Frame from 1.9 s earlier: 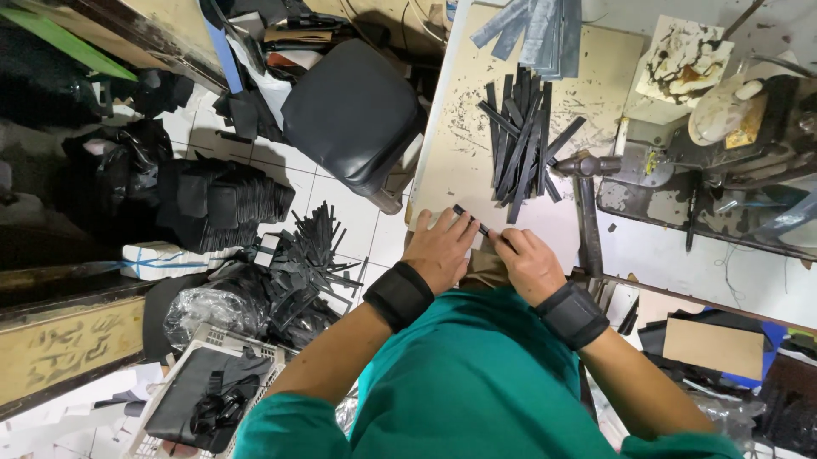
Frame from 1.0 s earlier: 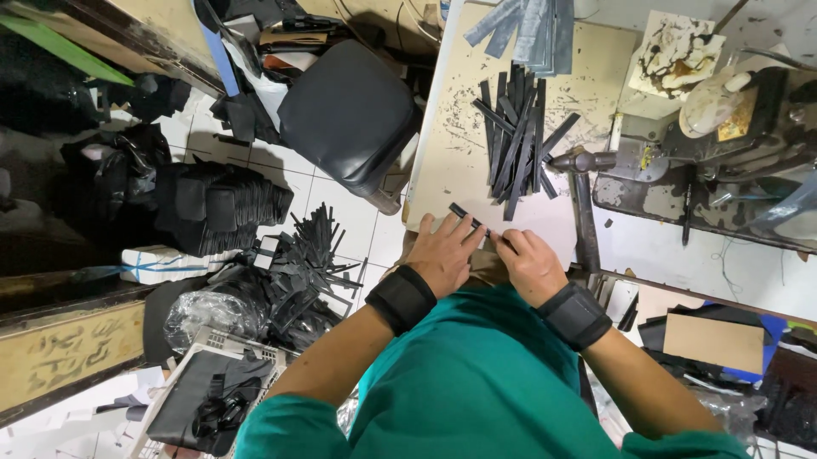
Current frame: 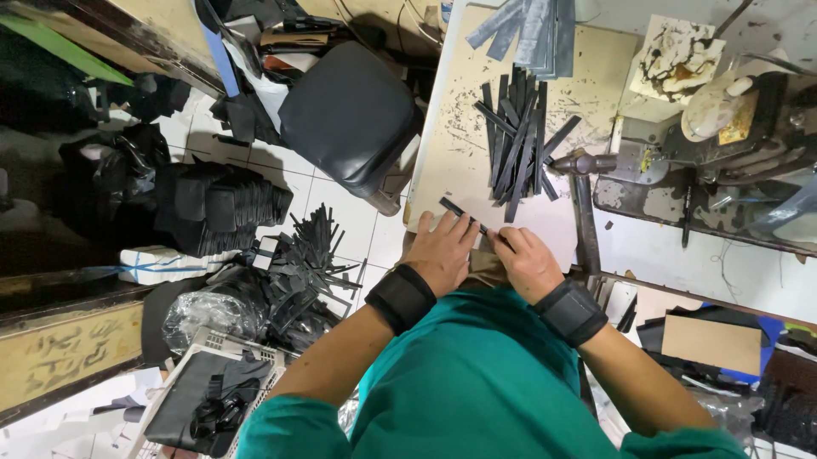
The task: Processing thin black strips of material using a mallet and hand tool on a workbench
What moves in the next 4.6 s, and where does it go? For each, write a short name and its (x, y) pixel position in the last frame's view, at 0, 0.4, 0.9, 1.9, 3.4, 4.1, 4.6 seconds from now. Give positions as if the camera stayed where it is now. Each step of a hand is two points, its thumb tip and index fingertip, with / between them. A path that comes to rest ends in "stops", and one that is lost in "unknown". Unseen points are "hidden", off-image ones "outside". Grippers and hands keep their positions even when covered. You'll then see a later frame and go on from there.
left hand: (466, 263)/(477, 226) (466, 263)/(480, 227) (468, 262)/(481, 230) (468, 265)/(481, 232) (474, 273)/(487, 239) stops

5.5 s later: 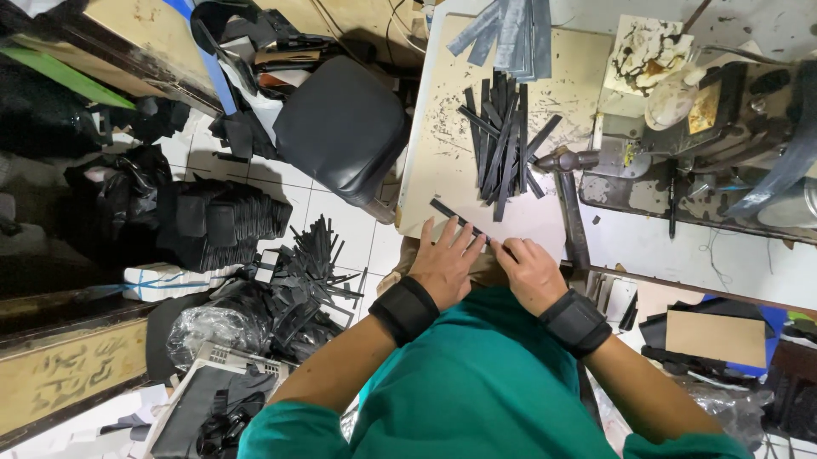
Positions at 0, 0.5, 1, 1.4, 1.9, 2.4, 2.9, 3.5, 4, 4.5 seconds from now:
thin black strip: (474, 229) (469, 225) (460, 220) (459, 220) (458, 225) (458, 224) (456, 219) stops

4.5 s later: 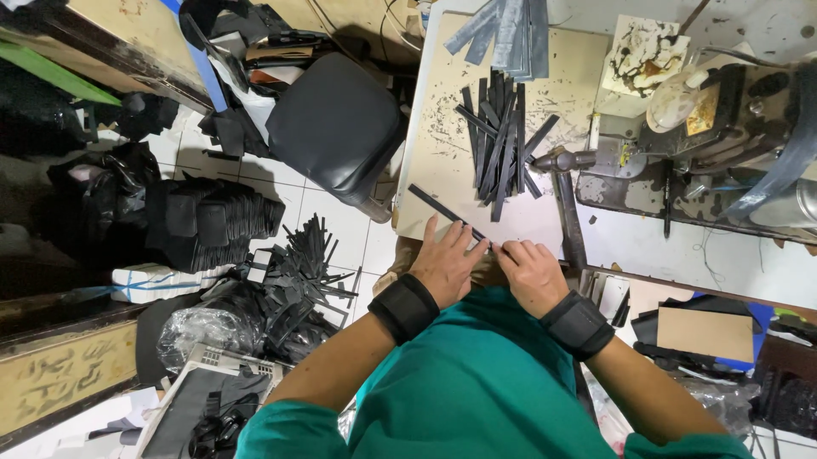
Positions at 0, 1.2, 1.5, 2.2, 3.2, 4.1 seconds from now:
thin black strip: (452, 217) (453, 216) (453, 216) (452, 215) (455, 225) (460, 234)
metal-headed hammer with dark handle: (566, 203) (566, 203) (566, 203) (566, 203) (572, 213) (545, 259)
left hand: (468, 276)/(484, 242) (467, 274)/(490, 244) (466, 276)/(490, 244) (469, 268)/(484, 240) (471, 244)/(472, 241) (483, 242)/(484, 240)
right hand: (502, 259)/(497, 252) (506, 260)/(503, 256) (516, 259)/(505, 250) (507, 266)/(495, 250) (553, 226)/(566, 198) (533, 263)/(542, 252)

